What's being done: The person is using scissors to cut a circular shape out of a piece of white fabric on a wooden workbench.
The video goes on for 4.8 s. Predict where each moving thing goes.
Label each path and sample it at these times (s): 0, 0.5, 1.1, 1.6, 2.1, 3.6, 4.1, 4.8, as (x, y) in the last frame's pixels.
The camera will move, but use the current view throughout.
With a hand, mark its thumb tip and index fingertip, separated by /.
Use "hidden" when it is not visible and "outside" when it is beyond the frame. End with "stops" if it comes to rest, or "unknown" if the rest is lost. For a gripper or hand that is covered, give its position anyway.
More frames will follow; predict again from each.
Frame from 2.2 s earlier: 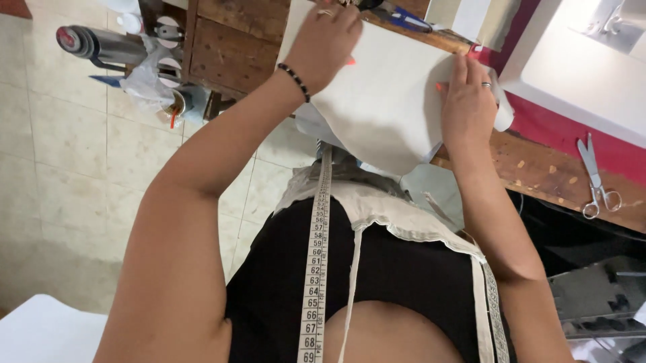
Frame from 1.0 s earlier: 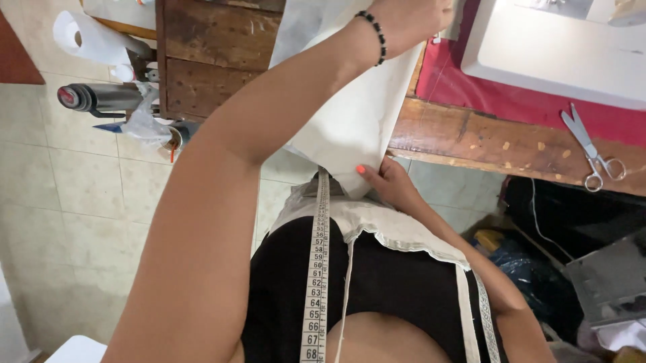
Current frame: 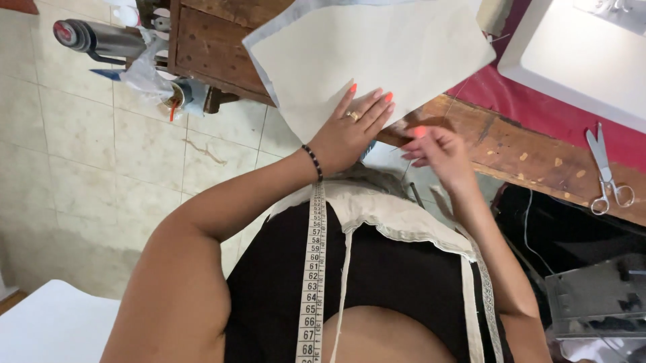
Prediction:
layered white fabric: (368, 55) (371, 75) (367, 79) (373, 77) (382, 70) (369, 65) (378, 78) (377, 84)
left hand: (371, 131)/(396, 107) (333, 129)/(345, 117) (313, 124)/(329, 99) (384, 99)/(381, 48) (395, 86)/(397, 40) (383, 126)/(386, 74) (371, 127)/(369, 71) (342, 134)/(368, 117)
right hand: (418, 129)/(410, 132) (456, 131)/(462, 134) (431, 152)/(440, 167) (462, 94)/(471, 107) (453, 56)/(490, 22) (402, 72)/(447, 30) (515, 163)/(513, 150) (595, 196)/(609, 185)

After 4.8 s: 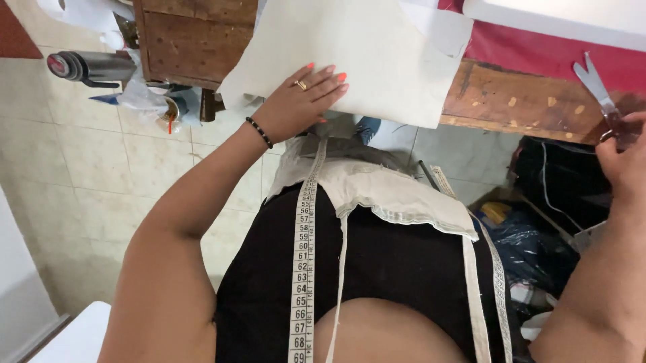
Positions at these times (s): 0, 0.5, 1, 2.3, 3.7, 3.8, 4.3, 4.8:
layered white fabric: (348, 52) (356, 59) (338, 63) stops
silver scissors: (608, 106) (467, 123) (316, 142) (315, 117) stops
left hand: (324, 112)/(344, 88) (308, 109)/(330, 99) (324, 98)/(331, 99) (321, 100)/(344, 99) (320, 103)/(343, 101) stops
right hand: (608, 135)/(621, 120) (518, 181)/(523, 184) (290, 154)/(297, 157) (294, 117)/(297, 124) stops

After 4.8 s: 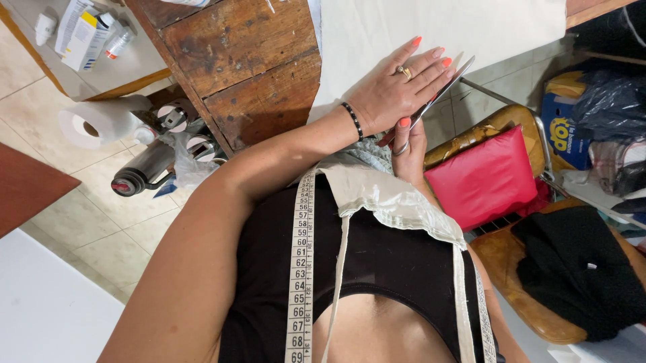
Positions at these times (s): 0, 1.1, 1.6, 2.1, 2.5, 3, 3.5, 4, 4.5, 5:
layered white fabric: (419, 30) (416, 32) (417, 30) (424, 22) (422, 25) (422, 18) (423, 21) (419, 22) (415, 28) (403, 36)
silver scissors: (424, 109) (422, 110) (422, 111) (445, 95) (442, 99) (456, 87) (462, 88) (476, 66) (479, 74) (481, 71)
left hand: (418, 89)/(452, 72) (420, 84)/(447, 70) (420, 88)/(451, 73) (426, 88)/(456, 64) (427, 91)/(452, 63) (431, 85)/(453, 64) (431, 85)/(456, 63) (442, 83)/(458, 69) (426, 79)/(450, 69) (451, 82)/(453, 50)
right hand: (404, 119)/(393, 117) (404, 119)/(391, 120) (403, 122)/(391, 124) (425, 109)/(413, 115) (422, 117)/(414, 127) (439, 107)/(435, 117) (443, 115)/(439, 124) (459, 96)/(455, 103) (459, 109)/(461, 116) (465, 109)/(469, 111)

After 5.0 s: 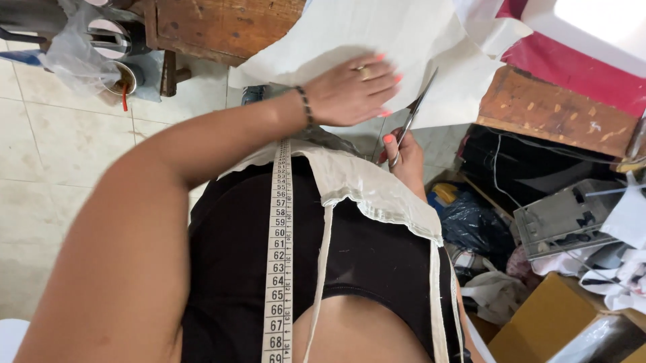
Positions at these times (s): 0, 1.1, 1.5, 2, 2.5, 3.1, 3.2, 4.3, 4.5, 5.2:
layered white fabric: (373, 45) (370, 51) (372, 50) (372, 53) (370, 50) (373, 53) (374, 53) (386, 50) (386, 50) (393, 47)
silver scissors: (412, 114) (418, 122) (411, 117) (413, 117) (420, 109) (425, 112) (425, 112) (428, 113) (434, 109) (433, 111)
left hand: (389, 107)/(402, 83) (382, 102)/(413, 87) (380, 104)/(408, 96) (380, 103)/(406, 95) (380, 108)/(405, 100) (375, 109)/(401, 108) (376, 108)/(402, 107) (371, 105)/(401, 111) (364, 102)/(395, 116) (354, 91)/(397, 117)
right hand: (388, 136)/(388, 145) (402, 140)/(400, 165) (391, 135)/(389, 146) (390, 136)/(391, 148) (402, 132)/(404, 140) (404, 138)/(406, 148) (403, 137)/(403, 148) (405, 132)/(407, 142) (415, 129)/(416, 137) (412, 132)/(413, 143)

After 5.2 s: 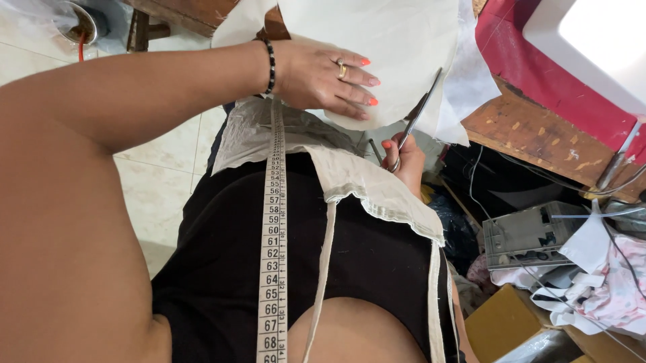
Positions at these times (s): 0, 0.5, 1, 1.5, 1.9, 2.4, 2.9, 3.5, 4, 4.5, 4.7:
layered white fabric: (378, 42) (381, 37) (374, 40) (370, 40) (375, 41) (378, 47) (377, 48) (362, 40) stops
silver scissors: (414, 119) (410, 115) (406, 109) (407, 108) (403, 114) (402, 112) (400, 115) (395, 105) (394, 105) (391, 110) (392, 110)
left hand: (331, 85)/(373, 122) (355, 103)/(406, 86) (373, 107)/(397, 83) (348, 108)/(377, 104) (343, 103)/(371, 106) (327, 96)/(362, 111) (321, 92)/(357, 112) (374, 90)/(400, 68) (367, 94)/(394, 81) (353, 94)/(381, 92) (345, 100)/(373, 102)
right hand: (389, 137)/(389, 149) (388, 136)/(388, 146) (385, 130)/(386, 139) (386, 138)/(385, 144) (381, 141)/(382, 148) (381, 138)/(381, 145) (376, 136)/(379, 146) (374, 133)/(375, 138) (369, 128)/(375, 137) (367, 141)/(373, 148) (369, 136)/(374, 141)

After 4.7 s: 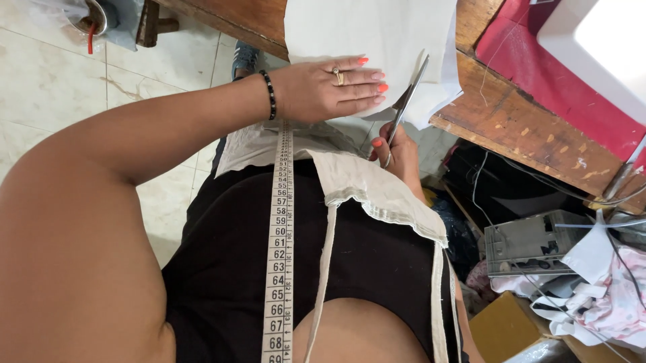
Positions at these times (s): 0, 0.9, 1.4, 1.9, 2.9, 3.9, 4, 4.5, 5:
left hand: (354, 99)/(381, 101) (343, 100)/(373, 110) (335, 98)/(370, 109) (329, 85)/(374, 91) (367, 95)/(393, 83) (354, 101)/(380, 98) (350, 98)/(378, 98) (341, 113)/(373, 112) (331, 100)/(364, 109)

